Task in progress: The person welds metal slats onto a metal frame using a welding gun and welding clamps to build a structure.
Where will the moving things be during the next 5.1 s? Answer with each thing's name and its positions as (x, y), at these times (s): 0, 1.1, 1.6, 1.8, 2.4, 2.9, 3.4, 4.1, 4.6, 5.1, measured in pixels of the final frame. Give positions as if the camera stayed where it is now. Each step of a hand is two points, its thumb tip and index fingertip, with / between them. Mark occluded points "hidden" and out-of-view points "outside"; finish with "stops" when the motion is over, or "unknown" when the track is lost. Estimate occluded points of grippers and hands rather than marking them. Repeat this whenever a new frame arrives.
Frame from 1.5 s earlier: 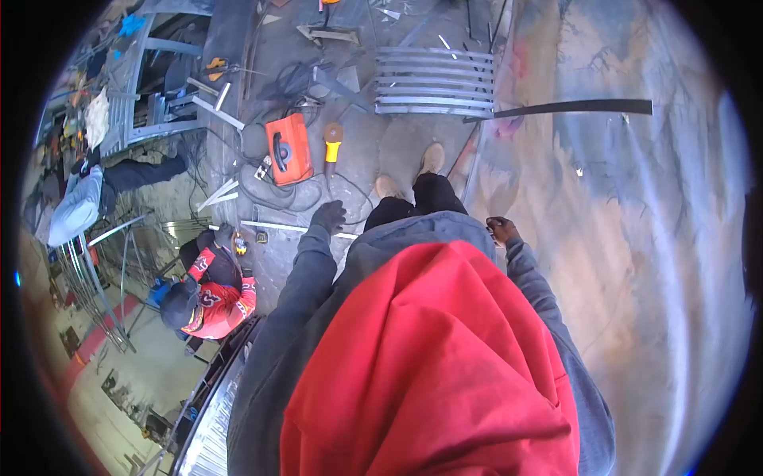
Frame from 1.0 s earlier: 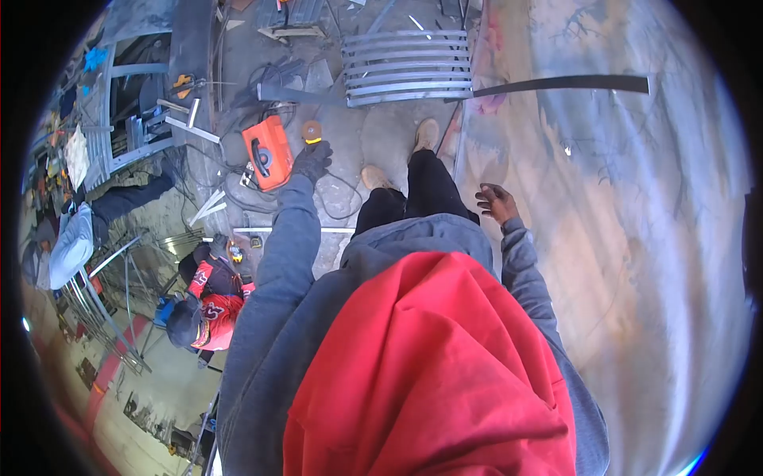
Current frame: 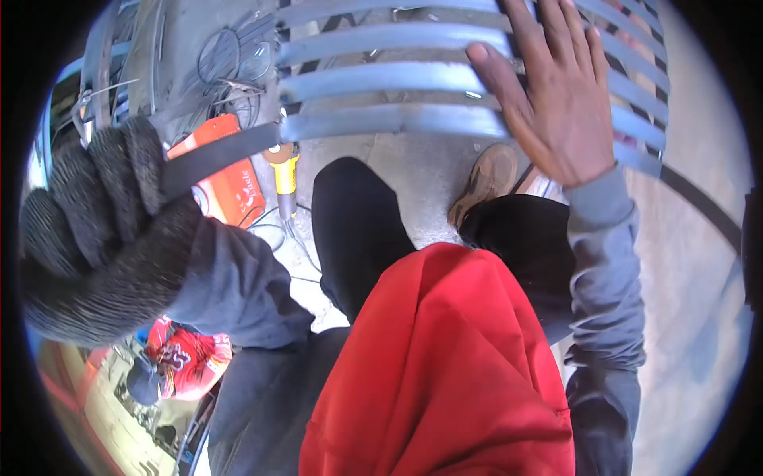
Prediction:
right hand: (479, 53)/outside (482, 55)/outside (470, 65)/(501, 3) (470, 55)/(500, 1) (476, 54)/outside (470, 70)/outside (496, 38)/outside (531, 15)/outside (496, 16)/outside (494, 20)/outside

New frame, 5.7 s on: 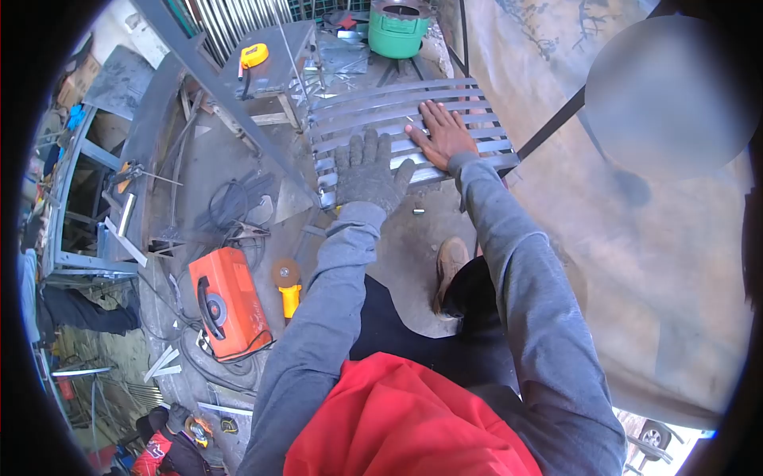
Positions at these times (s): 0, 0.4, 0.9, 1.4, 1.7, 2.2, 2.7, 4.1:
welding electrode holder with black cable: hidden hidden hidden (226, 223) (226, 223) (245, 212) (306, 232) hidden
right hand: (405, 130)/(421, 103) (413, 130)/(426, 103) (361, 101)/(360, 80) (382, 112)/(377, 108) (367, 110)/(375, 110) (363, 109)/(370, 110) (363, 109)/(370, 109) (362, 115)/(367, 112)

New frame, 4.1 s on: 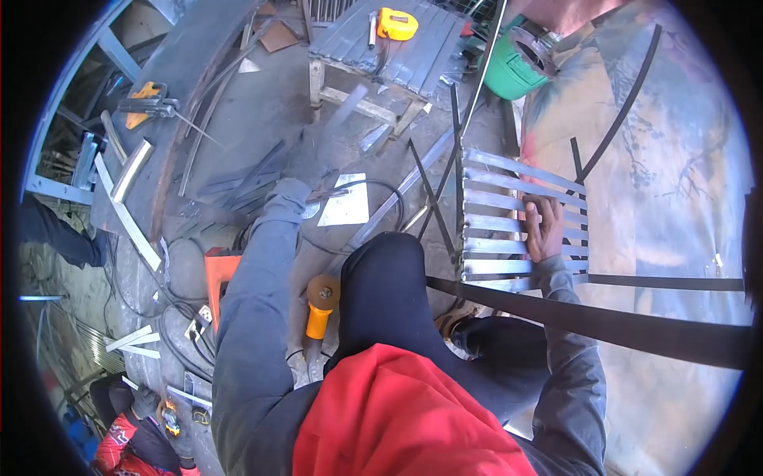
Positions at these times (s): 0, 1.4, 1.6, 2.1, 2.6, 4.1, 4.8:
flat metal slat: (330, 126) (539, 157) (526, 155) (524, 153) (521, 150) (531, 156) (529, 154)
left hand: (319, 153)/(317, 130) (467, 150)/(451, 138) (456, 134)/(440, 123) (463, 141)/(450, 126) (463, 136)/(447, 129) (476, 140)/(460, 134) (462, 142)/(446, 133)
right hand: (525, 209)/(524, 202) (569, 174)/(568, 168) (562, 166)/(561, 160) (562, 164)/(559, 157) stops

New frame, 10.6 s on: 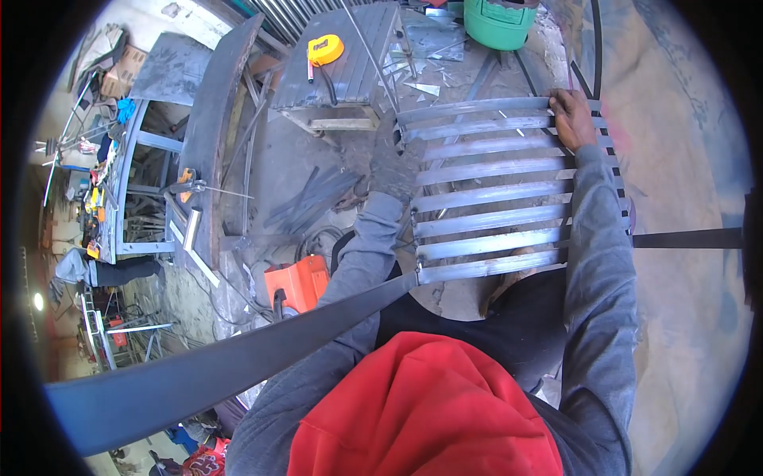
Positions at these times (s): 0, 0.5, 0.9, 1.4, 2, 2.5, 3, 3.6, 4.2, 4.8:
flat metal slat: (491, 105) (491, 102) (492, 105) (492, 104) (490, 104) (461, 107) (446, 108) (458, 108) (489, 102) (490, 103)
left hand: (421, 143)/(393, 112) (411, 137)/(393, 119) (406, 135)/(399, 123) stops

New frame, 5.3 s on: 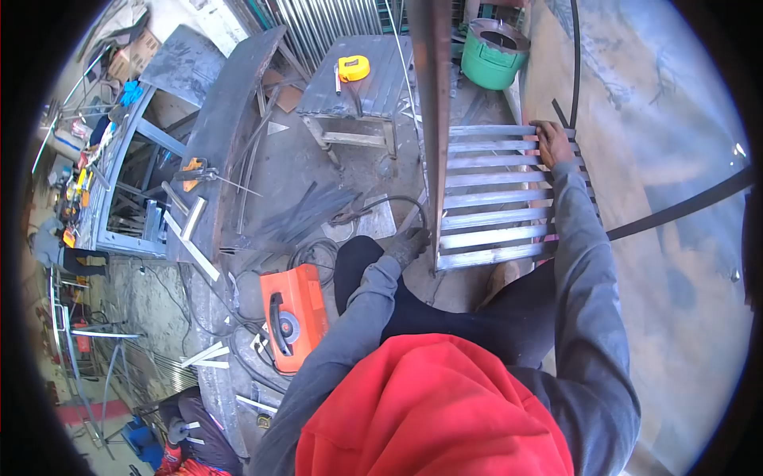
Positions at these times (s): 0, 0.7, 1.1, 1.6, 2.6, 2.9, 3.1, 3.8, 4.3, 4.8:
left hand: (427, 232)/(429, 232) (421, 240)/(422, 242) (417, 214)/(409, 201) (517, 157)/(508, 134) (500, 130)/(496, 120) stops

